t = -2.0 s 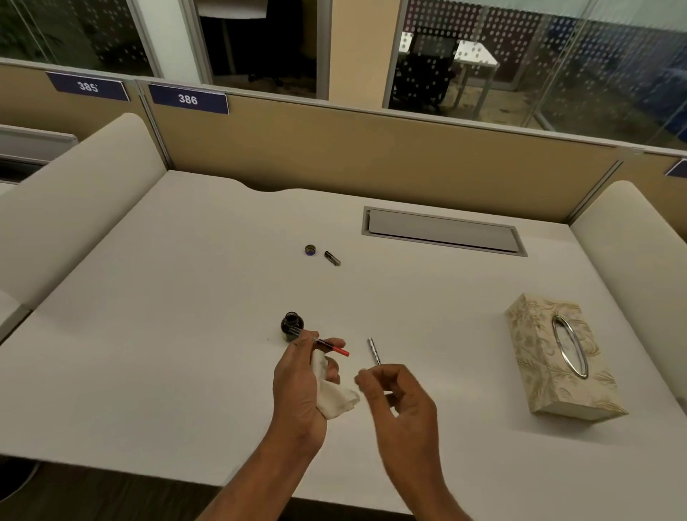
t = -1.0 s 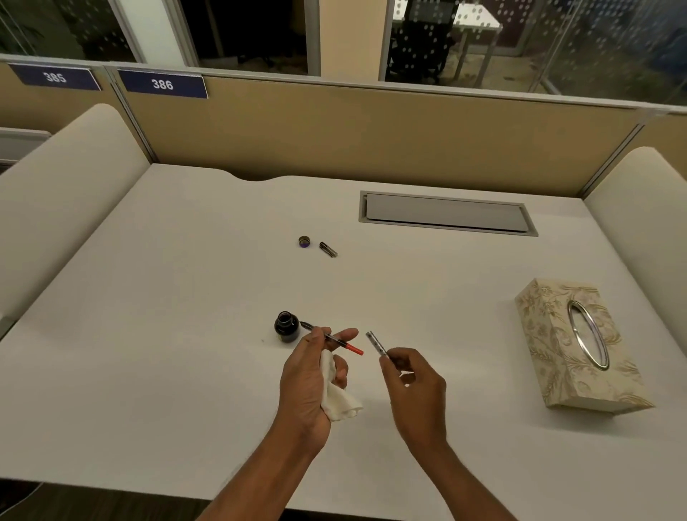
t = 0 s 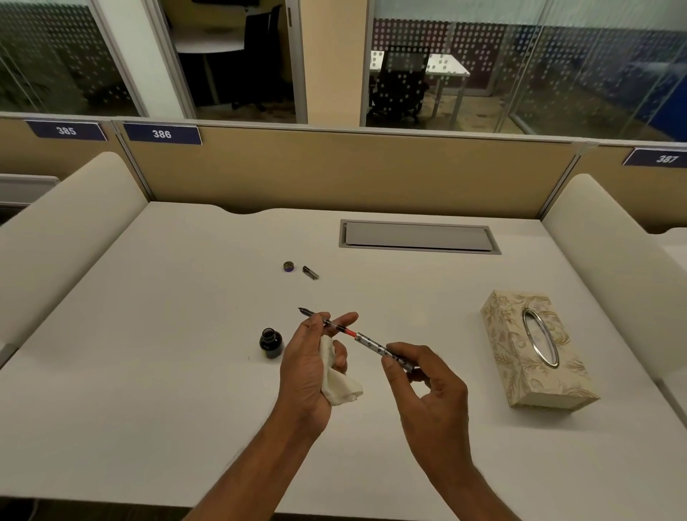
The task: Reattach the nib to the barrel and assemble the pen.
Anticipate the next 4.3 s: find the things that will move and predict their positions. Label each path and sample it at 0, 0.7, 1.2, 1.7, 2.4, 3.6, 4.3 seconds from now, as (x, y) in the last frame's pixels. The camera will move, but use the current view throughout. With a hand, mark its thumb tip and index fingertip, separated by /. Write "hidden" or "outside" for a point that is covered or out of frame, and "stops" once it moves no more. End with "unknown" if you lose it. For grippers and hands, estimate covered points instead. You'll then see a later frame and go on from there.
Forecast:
black pen nib section with red converter: (327, 322) (353, 325) (352, 326) (349, 325) (350, 325) (344, 336) (344, 336)
crumpled white tissue: (337, 379) (358, 401) (355, 405) (351, 405) (353, 406) (342, 401) (342, 400)
left hand: (321, 312)/(347, 315) (353, 325)/(368, 320) (351, 330)/(367, 320) (347, 329)/(363, 319) (351, 330)/(366, 318) (338, 332)/(355, 319) (337, 340)/(353, 325)
right hand: (387, 363)/(384, 352) (388, 360)/(389, 350) (382, 361)/(388, 354) (380, 356)/(378, 358) (377, 354)/(379, 359) (371, 359)/(366, 359) (379, 357)/(378, 351)

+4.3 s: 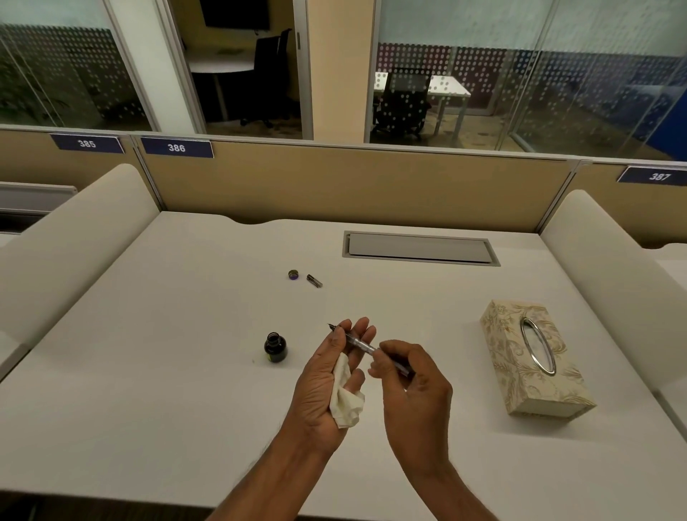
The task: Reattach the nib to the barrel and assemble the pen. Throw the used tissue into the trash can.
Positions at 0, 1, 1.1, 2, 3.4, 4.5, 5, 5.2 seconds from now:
black pen nib section with red converter: (347, 336) (346, 331) (345, 331) (345, 331) (344, 338) (359, 352) stops
silver patterned pen barrel: (382, 357) (379, 351) (378, 352) (377, 358) (359, 360) (367, 369) stops
crumpled white tissue: (345, 397) (343, 393) (341, 393) (341, 397) (332, 397) (321, 408) (317, 405) (312, 403)
left hand: (341, 340)/(356, 326) (342, 334)/(355, 321) (342, 332)/(354, 321) (346, 330)/(355, 320) (340, 338)/(353, 334) (322, 354)/(335, 351) (315, 351)/(332, 349) (313, 346)/(328, 348)
right hand: (380, 355)/(379, 348) (376, 352)/(374, 348) (377, 349)/(371, 349) (366, 354)/(368, 350) (357, 361)/(358, 365) (364, 370)/(366, 375) (361, 371)/(365, 375) (357, 371)/(368, 371)

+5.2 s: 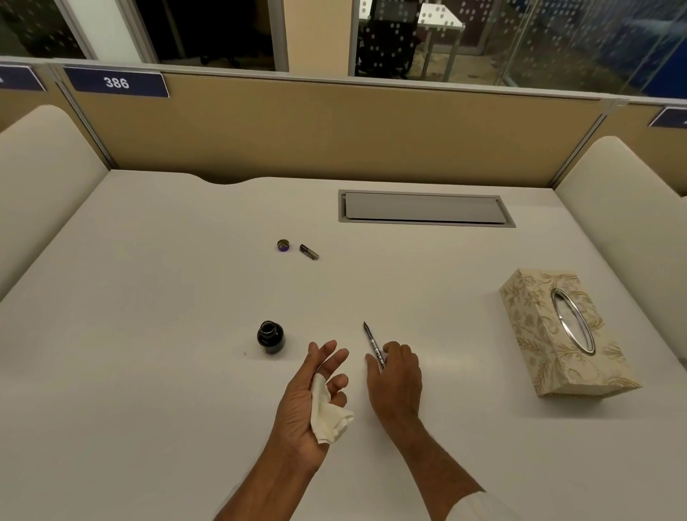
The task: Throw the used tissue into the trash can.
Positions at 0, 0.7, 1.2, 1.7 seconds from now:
crumpled white tissue: (327, 416) (310, 437) outside outside
left hand: (323, 345)/(340, 343) (305, 352)/(333, 355) (409, 474)/(447, 478) outside
right hand: (369, 358)/(381, 357) (355, 400)/(354, 408) outside outside

